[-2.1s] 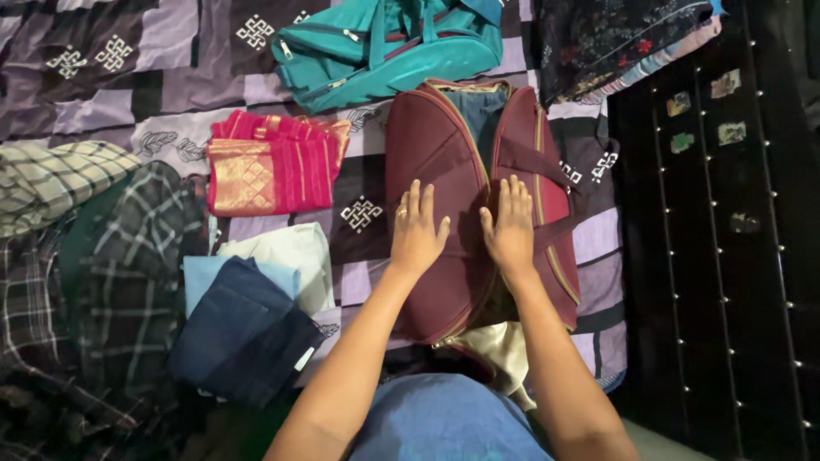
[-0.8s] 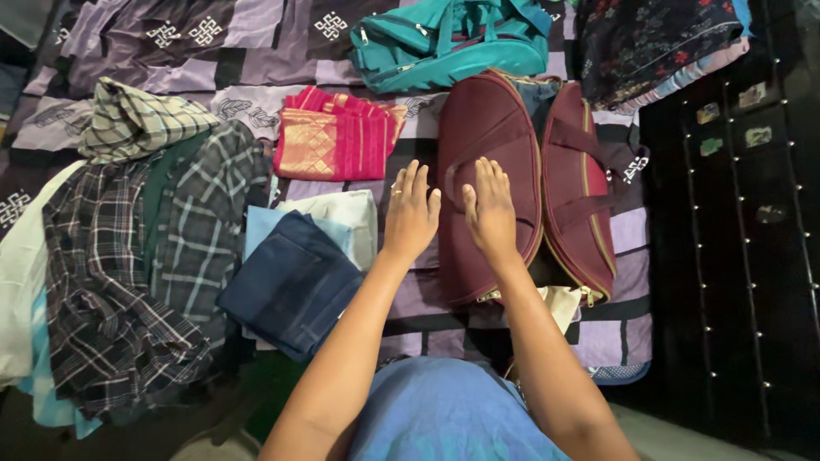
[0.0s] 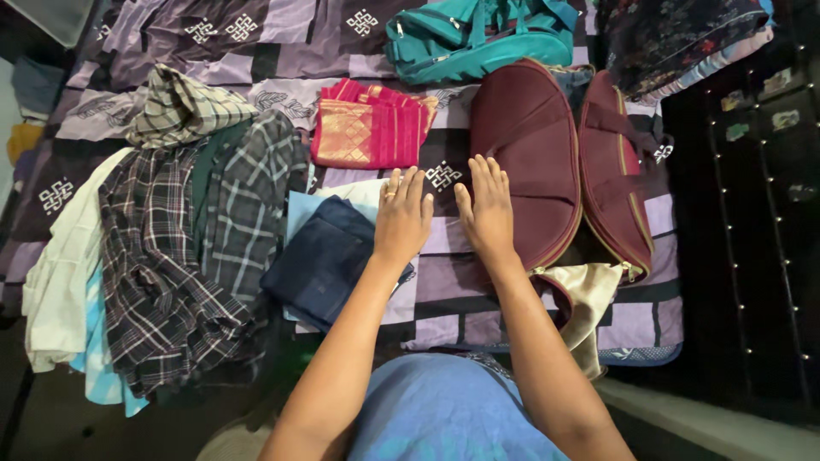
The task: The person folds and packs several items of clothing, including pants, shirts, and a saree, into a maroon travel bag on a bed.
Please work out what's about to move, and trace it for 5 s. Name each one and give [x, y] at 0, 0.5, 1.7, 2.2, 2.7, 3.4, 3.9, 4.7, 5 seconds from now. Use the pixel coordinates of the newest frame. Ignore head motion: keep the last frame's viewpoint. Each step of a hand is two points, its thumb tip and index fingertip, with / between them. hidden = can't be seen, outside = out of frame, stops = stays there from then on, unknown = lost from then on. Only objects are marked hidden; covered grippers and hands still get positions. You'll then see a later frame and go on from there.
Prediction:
left hand: [430, 198]/[420, 173] [403, 212]/[391, 188] [356, 271]/[337, 252] [329, 275]/[310, 257] [308, 275]/[291, 258] [308, 277]/[294, 262] [313, 286]/[301, 274] [321, 290]/[307, 275] [325, 290]/[311, 275]
right hand: [459, 186]/[473, 161] [430, 203]/[443, 176] [381, 259]/[386, 221] [351, 264]/[355, 226] [335, 257]/[341, 223] [335, 248]/[341, 221] [346, 251]/[352, 224] [347, 254]/[367, 229] [348, 260]/[363, 230]

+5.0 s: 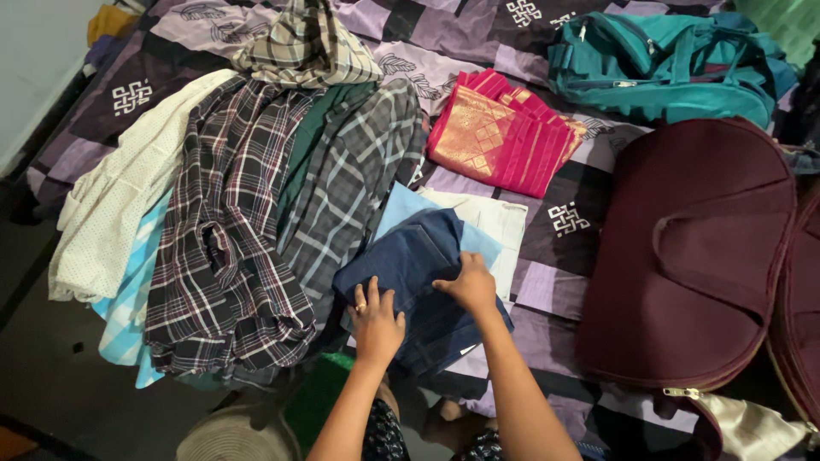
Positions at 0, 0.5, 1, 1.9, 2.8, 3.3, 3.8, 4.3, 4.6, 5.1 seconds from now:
dark blue jeans: [418, 291] [423, 291] [476, 298] [527, 302] [532, 310] [569, 305] [617, 325] [688, 337] [723, 334] [761, 318]
left hand: [402, 316]/[390, 292] [408, 306]/[390, 278] [440, 297]/[413, 246] [535, 310]/[527, 272] [534, 301]/[520, 260] [511, 291]/[461, 242] [556, 313]/[552, 249] [629, 324]/[634, 259] [665, 319]/[680, 253] [708, 298]/[742, 230]
right hand: [436, 285]/[463, 254] [439, 291]/[451, 257] [489, 306]/[475, 269] [557, 317]/[552, 275] [575, 310]/[546, 298] [626, 312]/[628, 285] [673, 320]/[684, 300] [737, 333]/[749, 313] [770, 339]/[787, 319] [804, 338]/outside

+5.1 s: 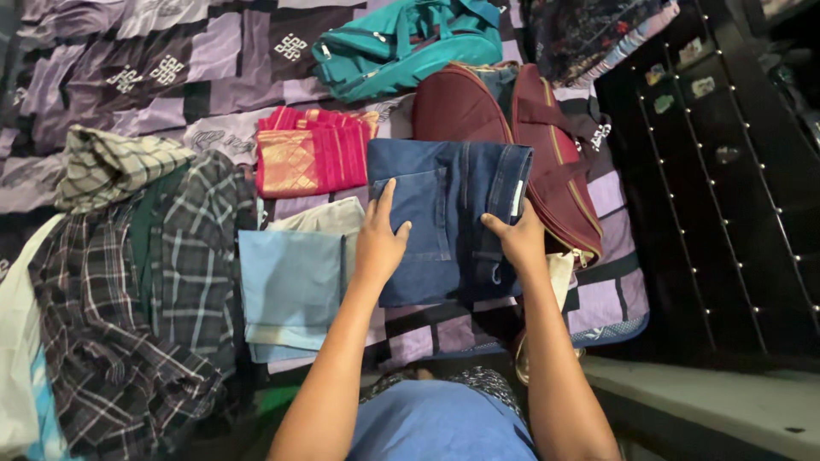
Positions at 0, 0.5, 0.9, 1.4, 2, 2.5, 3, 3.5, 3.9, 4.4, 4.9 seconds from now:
dark blue jeans: [446, 220] [461, 209] [479, 192] [502, 162] [514, 130] [514, 109] [511, 110] [510, 112] [516, 114] stops
maroon travel bag: [519, 160] [519, 160] [519, 160] [519, 160] [519, 160] [519, 160] [519, 160] [519, 160] [512, 161] [511, 170] [519, 143]
left hand: [408, 224]/[389, 177] [424, 213]/[409, 164] [445, 197]/[430, 148] [471, 172]/[456, 122] [486, 143]/[475, 95] [494, 124]/[486, 76] [509, 128]/[491, 85] [484, 138]/[494, 128] [493, 138]/[496, 123] [497, 139]/[495, 123] [490, 120]/[484, 116]
right hand: [485, 217]/[503, 201] [496, 211]/[518, 195] [511, 190]/[532, 175] [533, 160]/[551, 144] [538, 136]/[558, 121] [533, 114]/[553, 97] [514, 116]/[531, 92] [503, 116]/[533, 94] [519, 118]/[534, 103] [525, 116]/[540, 93] [529, 113]/[542, 95]

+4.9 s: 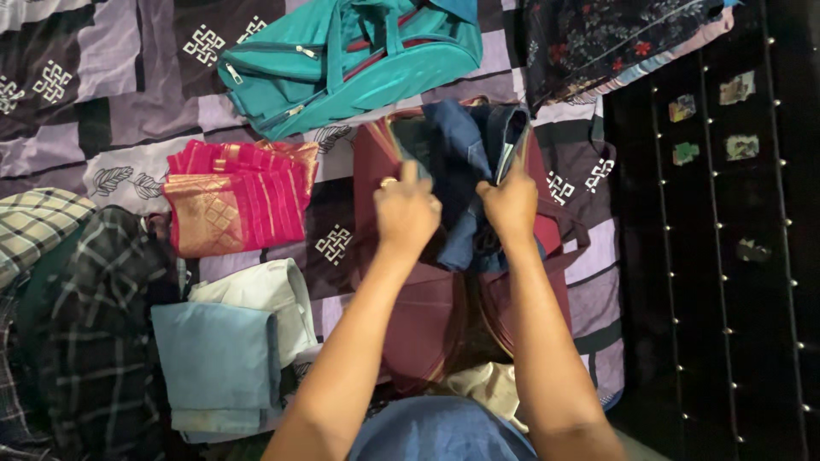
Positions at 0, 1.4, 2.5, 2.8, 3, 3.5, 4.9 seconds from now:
dark blue jeans: [471, 182] [432, 178] [450, 188] [446, 189] [445, 187] [441, 186] [449, 189]
left hand: [429, 198]/[420, 192] [423, 200]/[405, 170] [418, 194]/[411, 158] [430, 214]/[407, 146] [431, 213]/[412, 142] [425, 212]/[410, 143] [451, 241]/[433, 229]
right hand: [483, 184]/[503, 157] [443, 187]/[499, 151] [496, 187]/[511, 143] [486, 182]/[499, 143] [481, 179]/[501, 136] [473, 185]/[492, 139] [456, 244]/[462, 215]

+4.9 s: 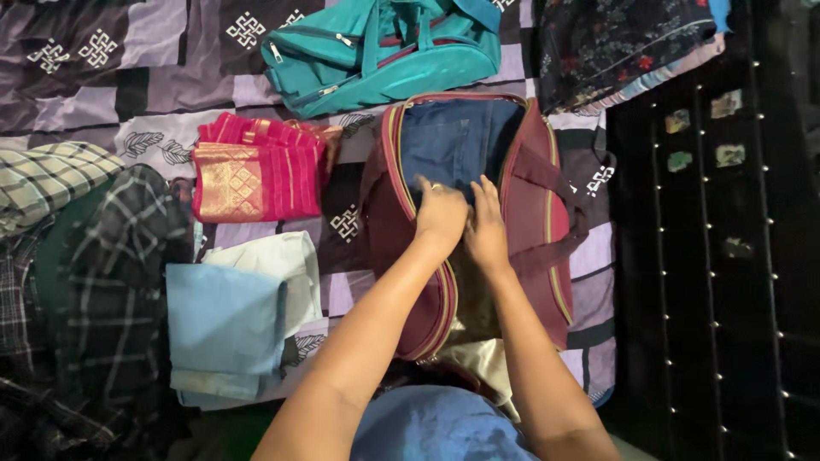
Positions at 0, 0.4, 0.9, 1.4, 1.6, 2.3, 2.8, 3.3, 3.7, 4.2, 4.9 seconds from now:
light blue folded pants: [225, 330] [225, 330] [225, 330] [225, 330] [225, 330] [225, 330] [225, 330] [225, 330] [225, 330] [242, 314] [202, 331]
left hand: [464, 208]/[448, 198] [447, 247]/[434, 213] [379, 295]/[360, 274] [285, 335]/[265, 318] [255, 351]/[237, 335] [211, 408]/[189, 396] [188, 417]/[169, 405] [188, 371]/[174, 356] [182, 360]/[172, 344] [182, 354]/[174, 340] [163, 350]/[119, 316]
right hand: [468, 210]/[476, 183] [454, 236]/[462, 212] [384, 283]/[389, 256] [296, 333]/[297, 305] [269, 351]/[268, 325] [215, 413]/[205, 385] [214, 398]/[208, 367] [213, 349]/[216, 316] [247, 338]/[267, 304] [267, 333]/[309, 306] [221, 347]/[218, 313]

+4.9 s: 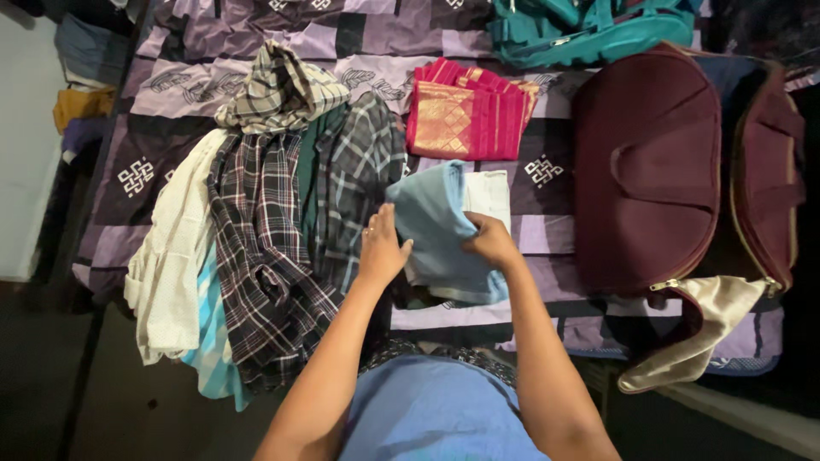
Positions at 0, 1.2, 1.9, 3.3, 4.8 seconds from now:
light blue folded pants: [442, 233] [500, 236] [507, 237] [570, 204] [718, 154]
left hand: [411, 243]/[387, 203] [465, 222]/[462, 200] [479, 203]/[468, 195] [562, 210]/[563, 197] [713, 170]/[702, 147]
right hand: [465, 247]/[459, 218] [590, 224]/[551, 232] [560, 251]/[553, 238] [582, 222]/[603, 184] [731, 172]/[757, 136]

